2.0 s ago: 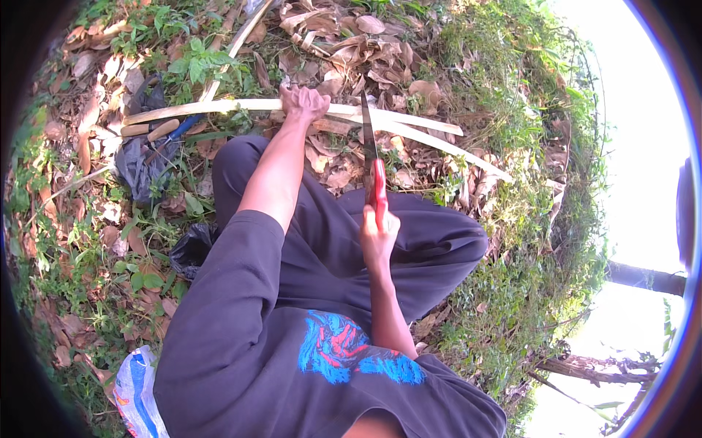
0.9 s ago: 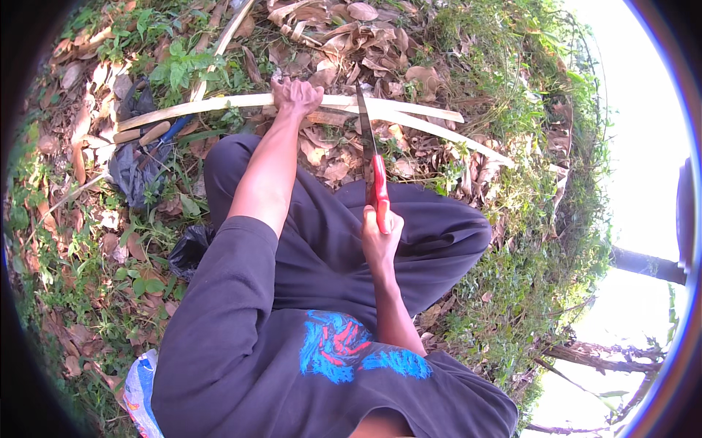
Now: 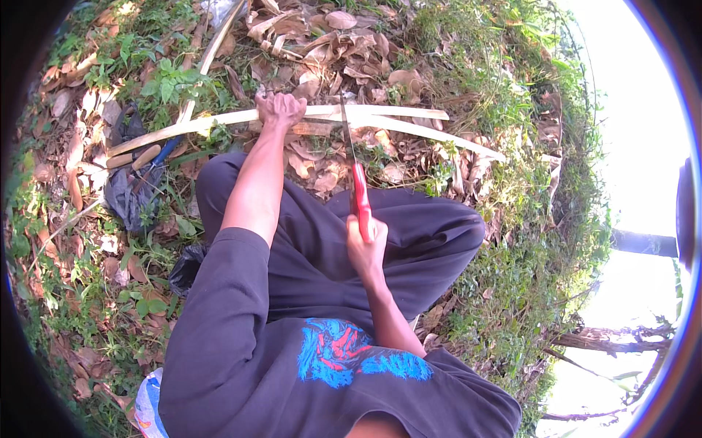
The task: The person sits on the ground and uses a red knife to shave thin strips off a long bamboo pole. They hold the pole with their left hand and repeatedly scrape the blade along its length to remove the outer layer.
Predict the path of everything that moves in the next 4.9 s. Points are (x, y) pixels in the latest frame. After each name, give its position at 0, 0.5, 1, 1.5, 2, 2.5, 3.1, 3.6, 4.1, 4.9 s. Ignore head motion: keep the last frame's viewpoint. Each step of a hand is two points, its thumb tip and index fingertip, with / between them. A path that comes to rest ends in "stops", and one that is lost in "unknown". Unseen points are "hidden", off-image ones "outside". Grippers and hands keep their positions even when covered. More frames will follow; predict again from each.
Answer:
red-handled saw knife: (355, 166) (363, 169) (360, 165) (359, 170) (362, 170) (360, 174) (366, 159) (366, 155) (349, 133) (346, 134)
long pale bamboo strips: (311, 112) (307, 112) (304, 110) (303, 110) (300, 109) (297, 113) (295, 108) stops
left hand: (300, 99)/(287, 107) (299, 101)/(284, 108) (294, 100)/(280, 108) (293, 98)/(279, 104) (292, 98)/(277, 102) stops
right hand: (351, 216)/(353, 234) (359, 217)/(362, 234) (356, 216)/(358, 229) (356, 225)/(357, 233) (360, 221)/(361, 229) (356, 229)/(355, 234) (364, 210)/(364, 221) (360, 205)/(358, 215) (335, 181)/(334, 187) (331, 179)/(331, 186)

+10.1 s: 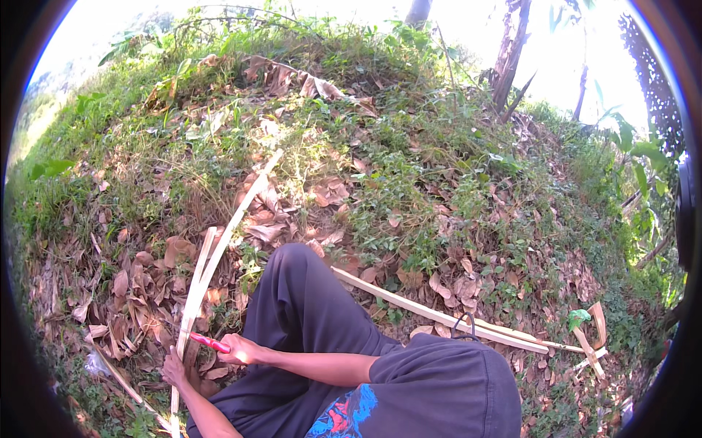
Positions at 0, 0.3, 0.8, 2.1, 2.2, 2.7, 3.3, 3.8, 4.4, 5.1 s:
right hand: (220, 355)/(234, 352) (216, 352)/(229, 351) (209, 351)/(216, 351) (220, 357)/(229, 358) (222, 359)/(231, 359) (222, 359)/(222, 350) (210, 359)/(223, 356) (211, 351)/(224, 349) (225, 360)/(236, 361) (211, 350)/(222, 352)

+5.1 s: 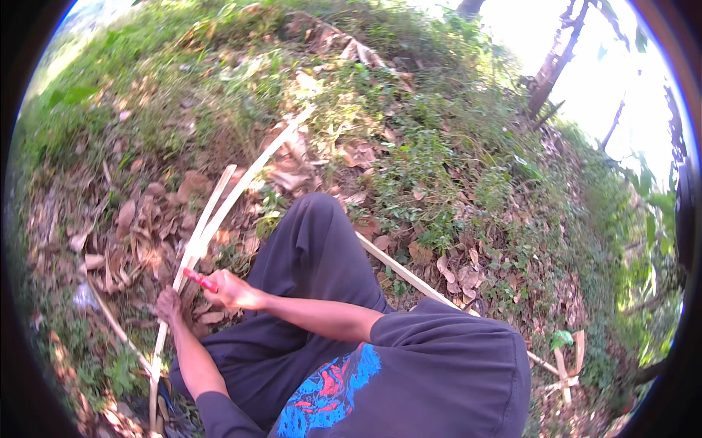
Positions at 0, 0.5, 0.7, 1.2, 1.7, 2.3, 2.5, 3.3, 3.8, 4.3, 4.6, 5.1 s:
red-handled saw knife: (189, 274) (190, 269) (189, 269) (196, 276) (202, 279) (207, 281) (188, 276) (189, 269) (190, 270) (188, 267) (200, 279) (196, 275)
right hand: (216, 291)/(226, 295) (217, 284)/(227, 290) (218, 283)/(229, 288) (225, 291)/(238, 296) (233, 296)/(242, 301) (233, 303)/(239, 305) (213, 293)/(222, 296) (211, 291)/(220, 293) (214, 290)/(223, 293) (210, 289)/(220, 291) (223, 299)/(231, 302) (221, 298)/(230, 300)

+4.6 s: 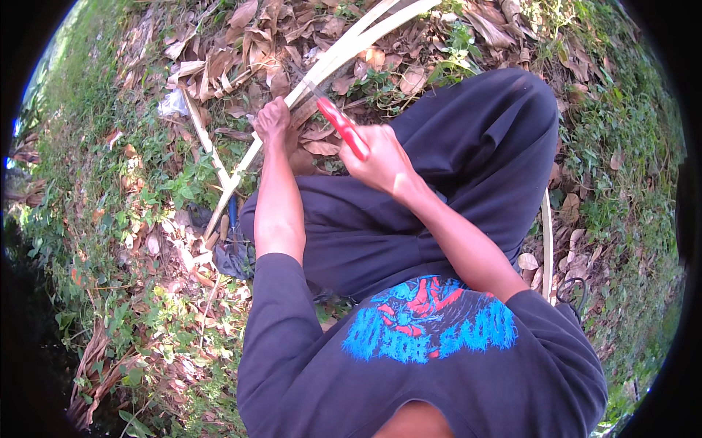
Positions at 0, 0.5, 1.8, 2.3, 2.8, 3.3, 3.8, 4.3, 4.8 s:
red-handled saw knife: (324, 105) (320, 98) (332, 113) (315, 93) (315, 96) (327, 108) (320, 99) stops
long pale bamboo strips: (293, 97) (295, 96) (295, 96) (296, 98) (295, 95) (295, 96) (292, 94) (299, 88) (302, 86)
left hand: (282, 99)/(282, 106) (279, 99)/(280, 107) (278, 99)/(279, 106) (282, 102)/(283, 108) (279, 94)/(280, 103) (281, 96)/(282, 101) (277, 93)/(277, 103) (313, 89)/(294, 82) (317, 87)/(295, 92)
right hand: (347, 141)/(356, 147) (345, 138)/(355, 143) (351, 153)/(362, 158) (340, 130)/(349, 135) (335, 136)/(346, 137) (347, 155)/(354, 147) (341, 137)/(349, 138) stops

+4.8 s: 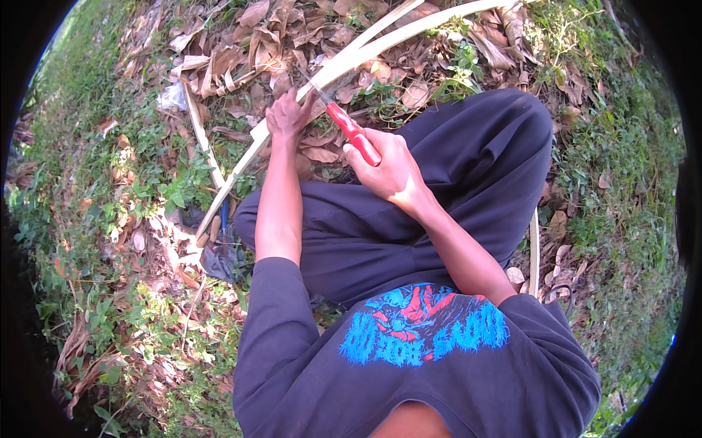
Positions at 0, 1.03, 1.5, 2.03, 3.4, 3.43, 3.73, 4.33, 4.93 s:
red-handled saw knife: (331, 107) (335, 105) (319, 97) (326, 109) (310, 94) (313, 96) (322, 103) (327, 99) (322, 102)
left hand: (318, 96)/(295, 99) (309, 93)/(294, 99) (311, 96)/(296, 101) (310, 95)/(294, 100) (321, 89)/(306, 95) (321, 89)/(306, 95) (319, 89)/(305, 96) (320, 86)/(309, 92) (324, 86)/(310, 91)
right hand: (352, 147)/(357, 147) (360, 142)/(372, 149) (338, 134)/(353, 142) (346, 144)/(355, 151) (336, 119)/(350, 130) (330, 118)/(345, 128) (350, 125)/(360, 139) (353, 123)/(363, 136) (348, 129)/(353, 140)

